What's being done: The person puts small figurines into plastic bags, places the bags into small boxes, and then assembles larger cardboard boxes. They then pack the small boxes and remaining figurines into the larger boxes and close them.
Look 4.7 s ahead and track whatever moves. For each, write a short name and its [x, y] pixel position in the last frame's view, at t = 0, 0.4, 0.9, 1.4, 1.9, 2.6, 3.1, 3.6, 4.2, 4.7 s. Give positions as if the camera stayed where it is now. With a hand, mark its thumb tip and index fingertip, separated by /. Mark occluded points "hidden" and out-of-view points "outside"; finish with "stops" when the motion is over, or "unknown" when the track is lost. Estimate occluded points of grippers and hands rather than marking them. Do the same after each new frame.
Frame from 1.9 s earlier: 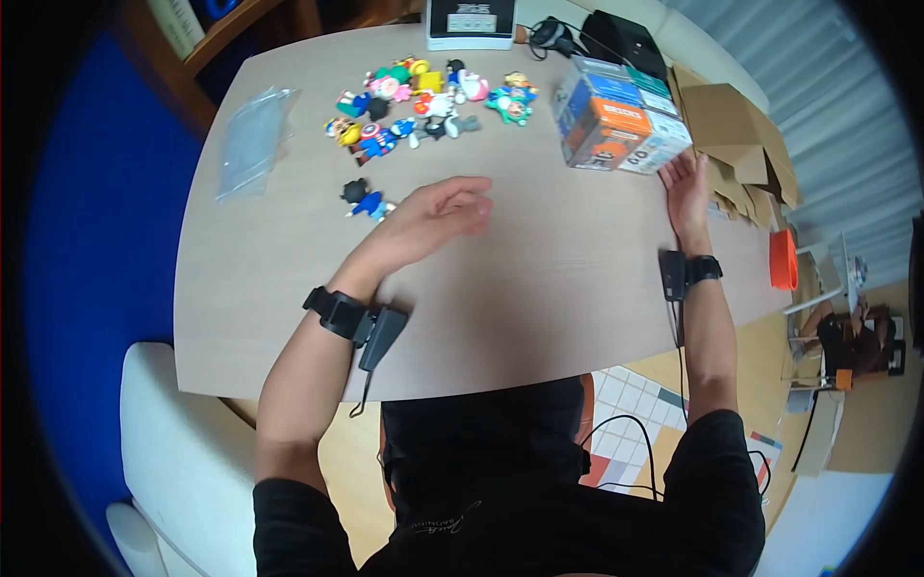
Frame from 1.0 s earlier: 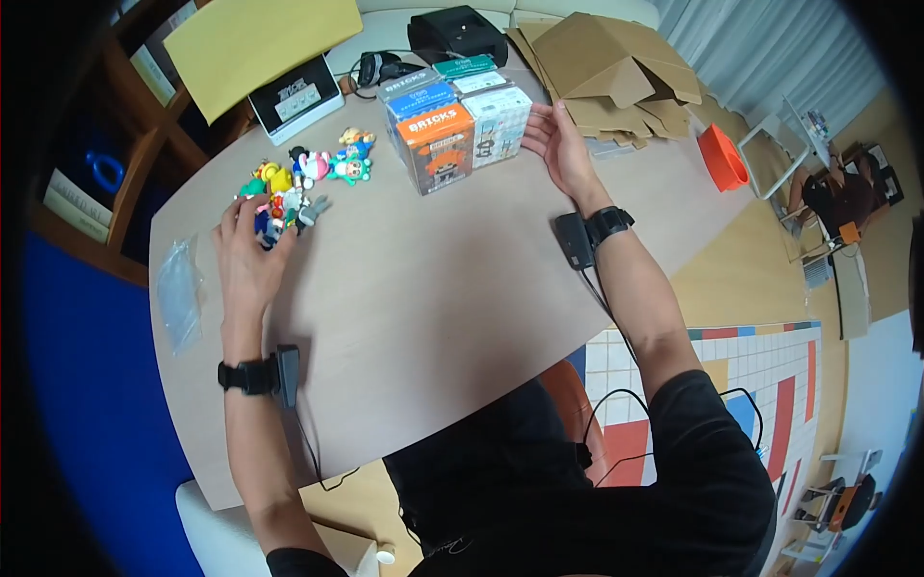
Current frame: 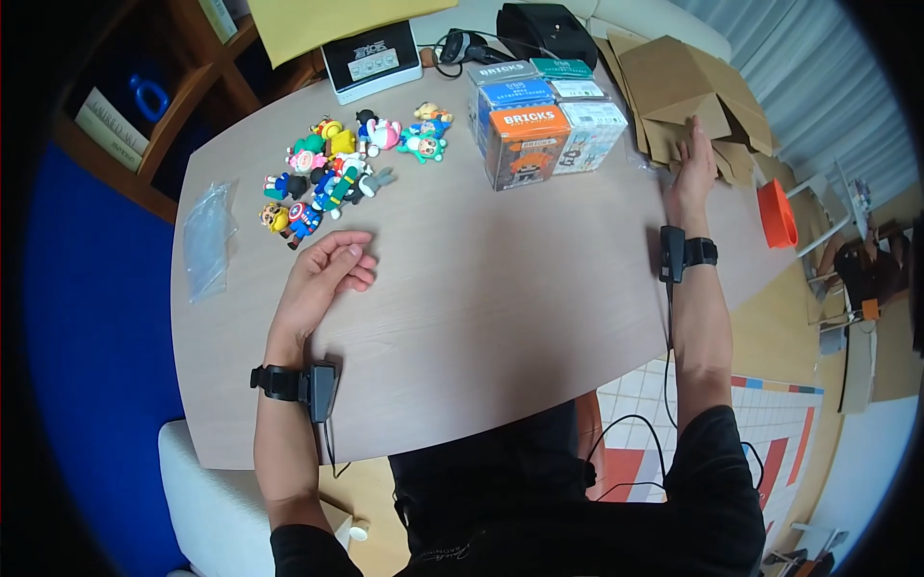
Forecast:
brown cardboard box: [690, 89] [703, 81] [785, 51] [629, 148] [433, 217] [447, 245] [415, 247] [394, 279] [382, 276] [382, 272]
left hand: [356, 245]/[370, 238] [349, 242]/[366, 236] [349, 247]/[365, 241] [340, 249]/[360, 245] [274, 249]/[316, 234] [235, 296]/[310, 210] [239, 318]/[269, 267] [251, 320]/[280, 291] [258, 300]/[280, 288] [282, 295]/[286, 287]
right hand: [687, 133]/[683, 122] [742, 115]/[745, 105] unknown

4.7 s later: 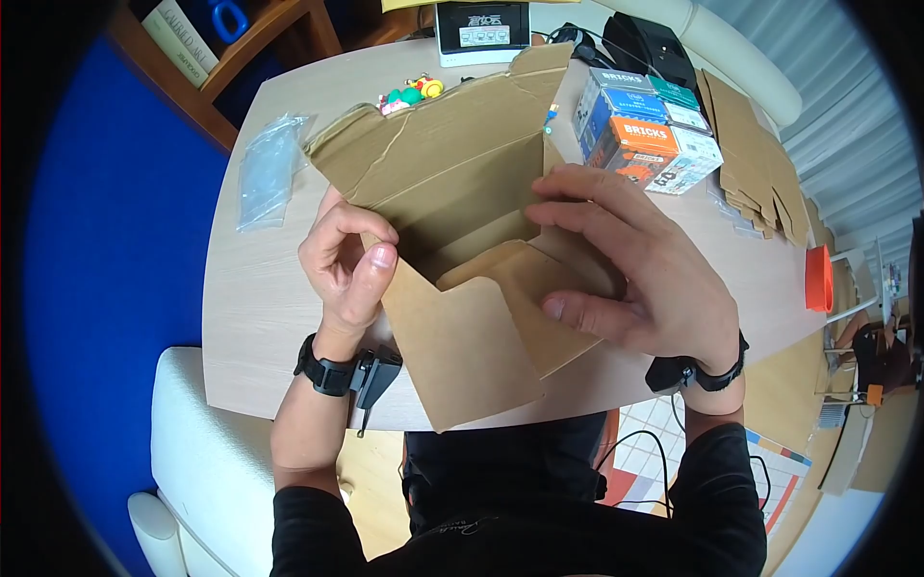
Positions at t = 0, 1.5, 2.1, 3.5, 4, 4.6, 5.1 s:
brown cardboard box: [469, 245] [510, 291] [577, 354] [521, 330] [517, 330] [508, 332] [534, 321]
left hand: [392, 247]/[389, 239] [362, 327]/[421, 265] [317, 383]/[406, 342] [426, 269]/[459, 262] [415, 263]/[457, 268] [400, 260]/[442, 224] [406, 247]/[418, 294]
right hand: [564, 308]/[546, 212] [723, 420]/[596, 352] [713, 259]/[705, 230] [656, 326]/[626, 291] [561, 338]/[557, 302] [582, 376]/[580, 300] [608, 253]/[632, 261]

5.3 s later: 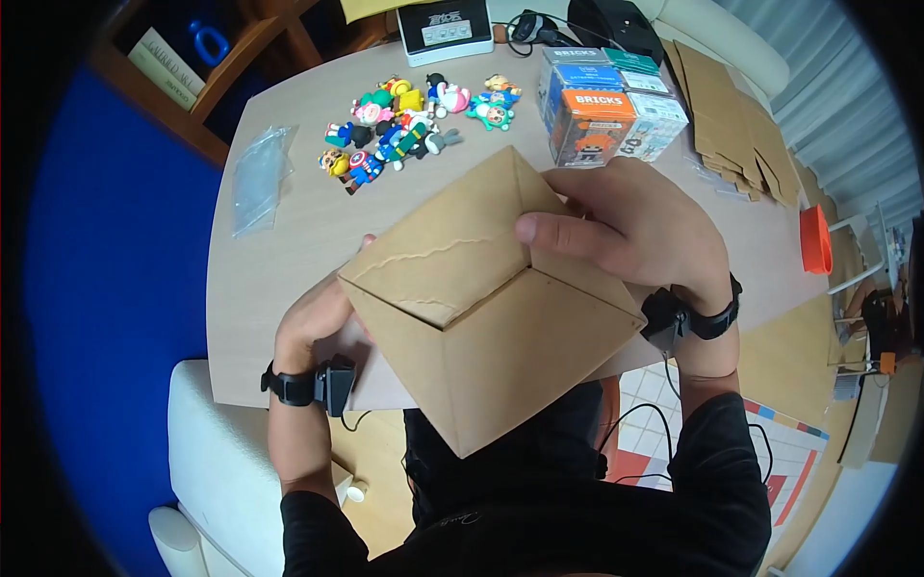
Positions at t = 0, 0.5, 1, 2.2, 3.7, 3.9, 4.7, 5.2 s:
brown cardboard box: [491, 296] [488, 264] [427, 167] [449, 240] [356, 274] [353, 272] [349, 296] [340, 288]
green and orange animal figurines: [494, 102] [494, 102] [494, 102] [494, 102] [481, 106] [483, 106] [311, 278] [345, 287]
left hand: [365, 245]/[388, 261] [318, 267]/[312, 185] [209, 243]/[240, 173] [316, 151]/[347, 155] [232, 182]/[249, 203] [236, 179]/[252, 201] [251, 180]/[270, 208] [253, 180]/[274, 213]
right hand: [524, 226]/[562, 221] [545, 355]/[528, 210] [487, 410]/[470, 329] [580, 341]/[570, 284] [478, 129]/[483, 95] [474, 130]/[492, 96] [365, 285]/[338, 255] [413, 163]/[393, 121]

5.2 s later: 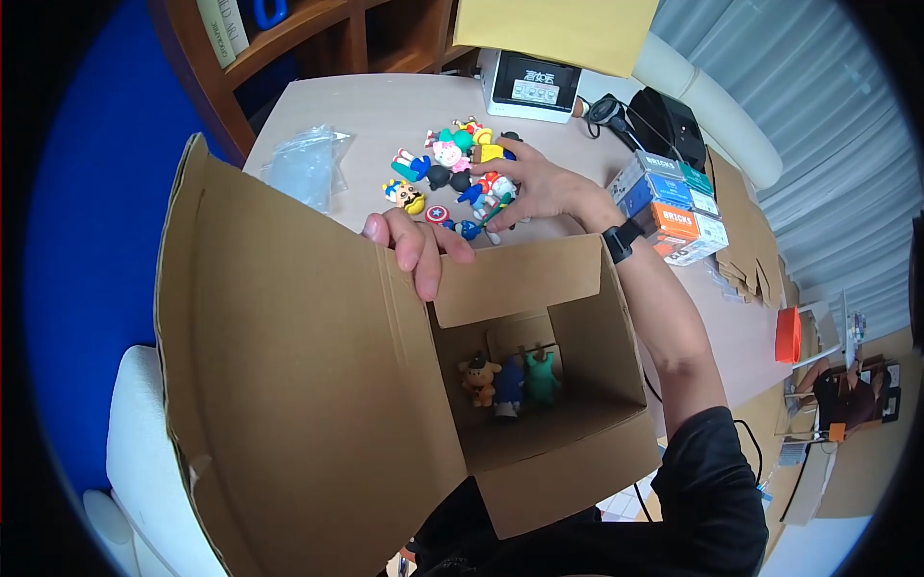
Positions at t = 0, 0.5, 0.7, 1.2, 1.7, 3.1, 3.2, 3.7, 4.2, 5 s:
brown cardboard box: [484, 375] [490, 383] [493, 378] [500, 374] [505, 389] [489, 381] [492, 385] [493, 393] [484, 400] [482, 384]
boy figurine on green skateboard: [489, 209] [500, 210] [520, 206] [579, 179] [631, 386] [490, 373] [500, 382] [517, 404] hidden hidden
green and orange animal figurines: [511, 381] [513, 387] [516, 385] [537, 377] hidden [489, 383] [494, 386] [510, 397] hidden hidden
bunch of white, pink and black figurines: [504, 173] [524, 199] [535, 200] [569, 174] [587, 374] [525, 360] [528, 361] [527, 349] hidden hidden
bunch of pink, green and yellow figurines: [463, 146] [463, 146] [463, 146] [463, 146] [463, 146] [463, 165] [472, 173] [552, 167] [528, 390] [507, 379]
left hand: [360, 207]/[401, 267] [364, 204]/[399, 269] [360, 206]/[402, 267] [351, 214]/[395, 265] [368, 218]/[417, 278] [351, 210]/[393, 287] [350, 208]/[391, 288] [355, 206]/[392, 288] [349, 212]/[386, 289] [349, 229]/[362, 315]
right hand: [497, 226]/[480, 173] [511, 233]/[515, 207] [525, 230]/[533, 203] [564, 201]/[572, 179] [629, 406]/[625, 375] [475, 188]/[458, 154] [483, 194]/[467, 162] [550, 186]/[553, 149] [578, 405]/[520, 377] [446, 236]/[412, 177]

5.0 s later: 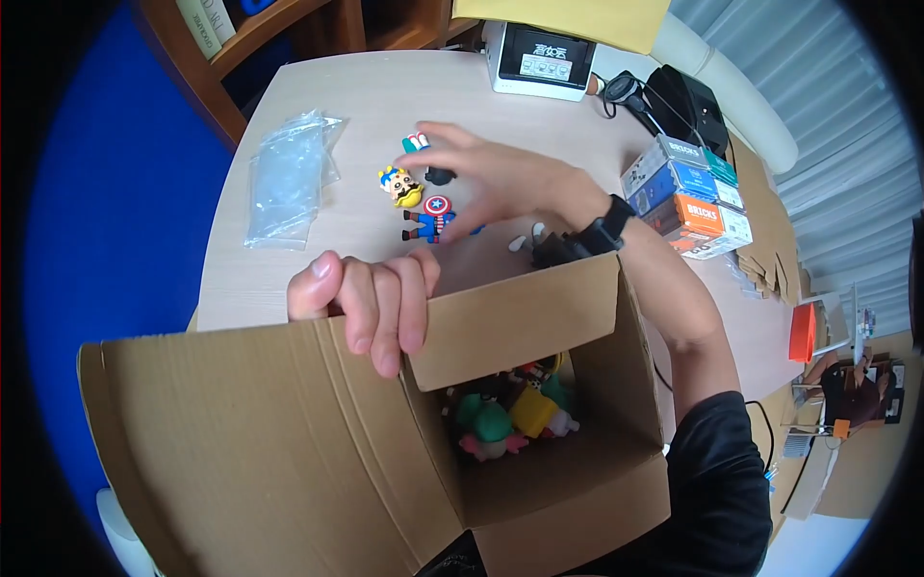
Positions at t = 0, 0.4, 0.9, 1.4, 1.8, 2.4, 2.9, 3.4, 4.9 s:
brown cardboard box: [484, 426] [494, 417] [502, 432] [493, 442] [500, 430] [500, 405] [548, 377] [415, 335] [538, 345]
bunch of pink, green and yellow figurines: [513, 415] [522, 405] [534, 432] [537, 437] [539, 441] hidden hidden hidden hidden
bunch of Captain America, yellow and blue figurines: [422, 190] [423, 192] [499, 152] [542, 464] [521, 407] [483, 335] hidden hidden hidden
black and grey rabbit figurine: [531, 239] [531, 239] [531, 239] [531, 239] [531, 239] [531, 239] [531, 239] [557, 257] hidden
left hand: [323, 246]/[345, 347] [344, 250]/[365, 358] [345, 246]/[373, 351] [342, 239]/[373, 344] [330, 235]/[367, 340] [254, 223]/[322, 319] [316, 268]/[378, 233] [244, 282]/[266, 318] [426, 301]/[393, 206]
right hand: [447, 231]/[407, 167] [440, 248]/[413, 214] [501, 189]/[492, 142] [589, 493]/[540, 488] [632, 484]/[619, 439] [619, 427]/[625, 366] [640, 394]/[666, 308] [561, 292]/[556, 237] [715, 374]/[749, 295]

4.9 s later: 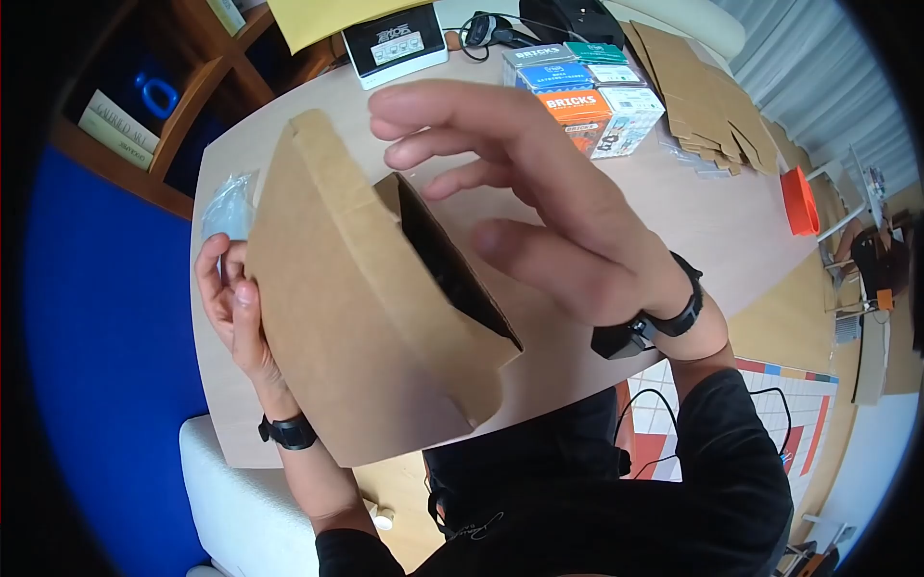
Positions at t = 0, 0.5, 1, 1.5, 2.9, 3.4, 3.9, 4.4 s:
brown cardboard box: [383, 296] [376, 318] [383, 316] [382, 310] [650, 277] [762, 228] [774, 201] [775, 196]
left hand: [244, 285]/[226, 232] [253, 285]/[242, 236] [245, 289]/[247, 246] [254, 284]/[247, 248] [609, 318]/[531, 202] [628, 278]/[627, 246] [476, 228]/[494, 220] unknown
right hand: [471, 263]/[391, 153] [429, 341]/[375, 208] [416, 339]/[382, 197] [419, 327]/[386, 196] [696, 387]/[703, 292] [771, 238]/[788, 195] [785, 196]/[797, 164] [795, 195]/[800, 163]

